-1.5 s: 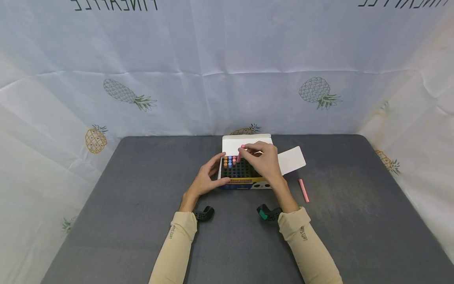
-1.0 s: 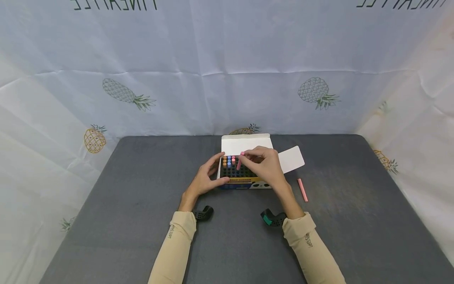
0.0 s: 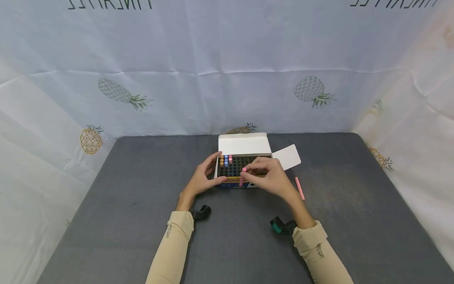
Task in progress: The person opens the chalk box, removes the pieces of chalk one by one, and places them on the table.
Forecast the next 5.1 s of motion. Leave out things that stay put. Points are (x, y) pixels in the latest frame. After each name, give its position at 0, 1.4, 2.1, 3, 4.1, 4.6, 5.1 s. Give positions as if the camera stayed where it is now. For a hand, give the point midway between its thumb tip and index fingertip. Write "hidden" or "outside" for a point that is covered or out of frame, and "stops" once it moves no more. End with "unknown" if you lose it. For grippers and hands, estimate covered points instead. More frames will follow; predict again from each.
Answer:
dark pink chalk stick: (242, 177) (269, 189) (286, 190) (310, 190) (307, 187) stops
right hand: (243, 176) (271, 187) (291, 189) (311, 187) (304, 181) stops

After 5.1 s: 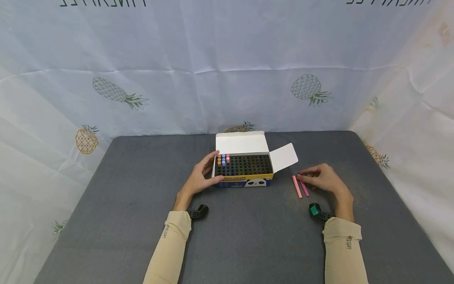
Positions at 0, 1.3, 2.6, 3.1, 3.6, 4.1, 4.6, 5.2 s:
right hand: (301, 178) (310, 149) (275, 150) (257, 151) (238, 155) (228, 158) stops

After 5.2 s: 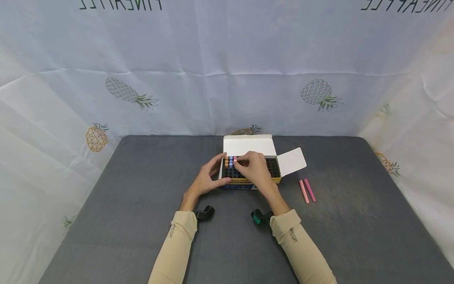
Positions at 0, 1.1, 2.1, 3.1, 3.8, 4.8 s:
light pink chalk stick: (236, 161) (235, 157) (239, 164) (241, 179) (250, 185) (283, 182)
right hand: (234, 163) (234, 153) (237, 161) (240, 177) (248, 185) (285, 180)

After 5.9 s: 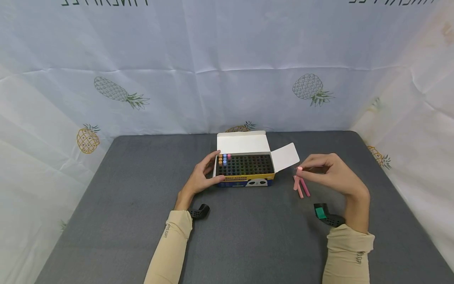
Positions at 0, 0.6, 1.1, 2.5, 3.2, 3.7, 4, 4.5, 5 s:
light pink chalk stick: (297, 178) (310, 178) (313, 183) stops
right hand: (300, 176) (313, 174) (312, 176) (308, 174) (309, 171) (314, 154) (316, 148) (307, 140) (283, 142)

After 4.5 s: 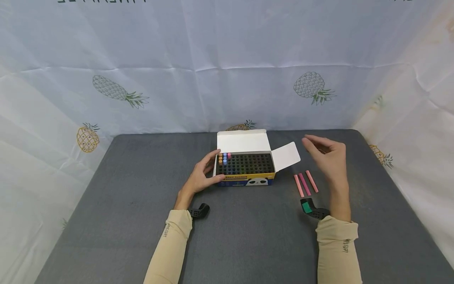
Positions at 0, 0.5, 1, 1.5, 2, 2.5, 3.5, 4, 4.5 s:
right hand: (308, 140) (283, 142) (270, 144) (249, 147) (238, 153) (229, 155) (227, 157) (228, 154) (226, 153)

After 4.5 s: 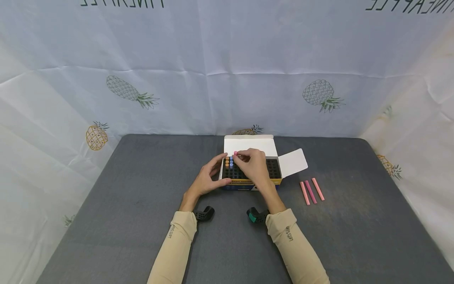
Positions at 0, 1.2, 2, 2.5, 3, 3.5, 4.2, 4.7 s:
dark pink chalk stick: (235, 158) (236, 162) (244, 168) (251, 174) (255, 177) (275, 173) (294, 171) (305, 170)
right hand: (234, 156) (235, 159) (242, 165) (249, 173) (254, 177) (277, 172) (298, 169) (309, 168)

